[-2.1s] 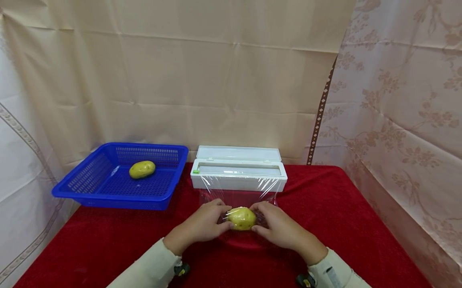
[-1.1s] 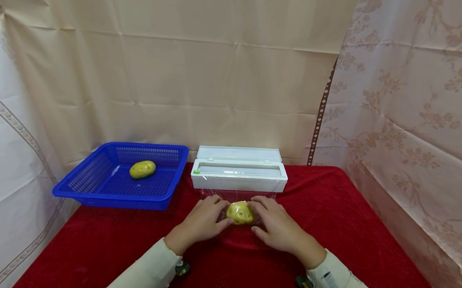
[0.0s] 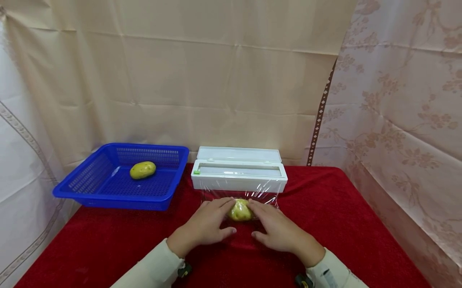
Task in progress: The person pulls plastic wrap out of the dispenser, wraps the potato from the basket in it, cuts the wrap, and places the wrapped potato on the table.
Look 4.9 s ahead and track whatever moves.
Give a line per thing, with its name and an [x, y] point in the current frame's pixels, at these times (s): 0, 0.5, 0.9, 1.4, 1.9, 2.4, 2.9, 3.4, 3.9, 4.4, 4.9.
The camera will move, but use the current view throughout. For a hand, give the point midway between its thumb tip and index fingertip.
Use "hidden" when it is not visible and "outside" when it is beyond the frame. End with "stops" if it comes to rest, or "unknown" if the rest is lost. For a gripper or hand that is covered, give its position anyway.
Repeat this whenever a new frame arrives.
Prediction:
clear plastic wrap sheet: [240, 197] [238, 196] [239, 197] [238, 201] [220, 195] stops
green slide cutter: [197, 172] [197, 172] [197, 172] [197, 172] [197, 172] [197, 172] [195, 172] hidden hidden hidden [212, 174]
left hand: [237, 215] [236, 214] [234, 211] [211, 179] [202, 175] [201, 171] stops
right hand: [250, 218] [249, 218] [250, 217] [247, 208] [230, 185] [212, 172] [198, 171] [198, 171] [202, 172] [206, 172] [213, 173]

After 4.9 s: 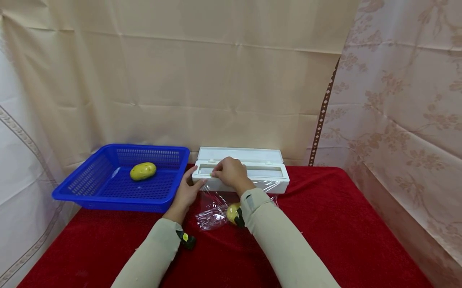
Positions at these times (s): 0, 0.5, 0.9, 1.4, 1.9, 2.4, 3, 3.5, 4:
green slide cutter: [212, 175] [216, 175] [221, 175] [223, 173] [226, 175] [236, 176] [238, 176] [241, 175] [249, 176]
right hand: [213, 174] [217, 174] [223, 174] [222, 174] [227, 174] [237, 175] [240, 175] [243, 176] [251, 175]

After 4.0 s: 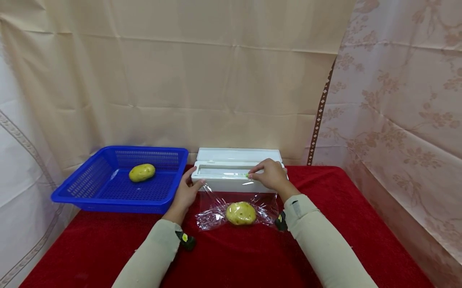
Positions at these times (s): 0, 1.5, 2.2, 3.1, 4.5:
clear plastic wrap sheet: [239, 204] [239, 204] [239, 204] [246, 206] [247, 220]
green slide cutter: [248, 176] [278, 177] [283, 177] hidden [284, 177]
left hand: [200, 173] [200, 173] [200, 174] [204, 178] [201, 208]
right hand: [249, 175] [279, 177] [285, 177] [279, 181] [291, 212]

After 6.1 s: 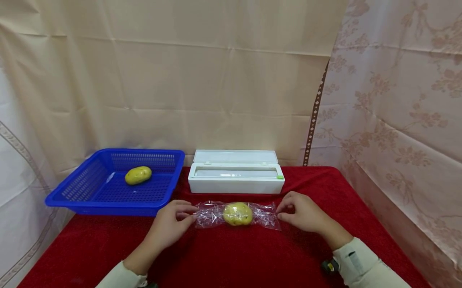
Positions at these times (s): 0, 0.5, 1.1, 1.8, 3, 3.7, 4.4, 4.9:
yellow potato: [238, 214] [238, 214] [238, 214] [239, 215] [237, 224] stops
clear plastic wrap sheet: [238, 214] [237, 214] [237, 215] [242, 222] [237, 230] stops
left hand: [198, 214] [232, 234] [233, 230] [232, 218] [229, 224] [238, 232] [237, 224] [239, 226]
right hand: [278, 215] [247, 201] [242, 211] [247, 214] [246, 222] [248, 222] [244, 236] [241, 236]

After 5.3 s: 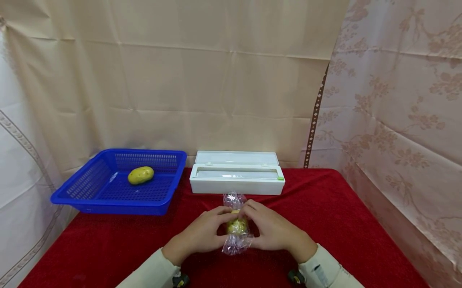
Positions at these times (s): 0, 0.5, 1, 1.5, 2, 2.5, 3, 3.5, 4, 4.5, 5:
yellow potato: [238, 225] [236, 226] [236, 227] [235, 229] [234, 233] stops
left hand: [239, 225] [239, 222] [239, 221] [238, 221] [239, 225] [237, 223] [236, 224] [233, 221] [236, 232] [235, 233] [234, 235]
right hand: [239, 230] [239, 224] [241, 220] [241, 222] [243, 224] [242, 222] [239, 224] [240, 224] [241, 232] stops

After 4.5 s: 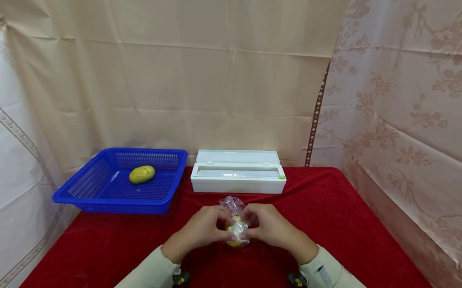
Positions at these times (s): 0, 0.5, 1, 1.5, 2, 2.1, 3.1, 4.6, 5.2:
clear plastic wrap sheet: [236, 223] [236, 223] [235, 223] [237, 226] [235, 230] [236, 230] [244, 241] [239, 233] [238, 231]
left hand: [236, 232] [235, 234] [235, 234] [233, 235] [236, 231] [235, 230] [228, 224] [239, 227] [238, 229]
right hand: [241, 229] [242, 232] [243, 232] [240, 220] [240, 219] [242, 220] [245, 230] [242, 228] [240, 227]

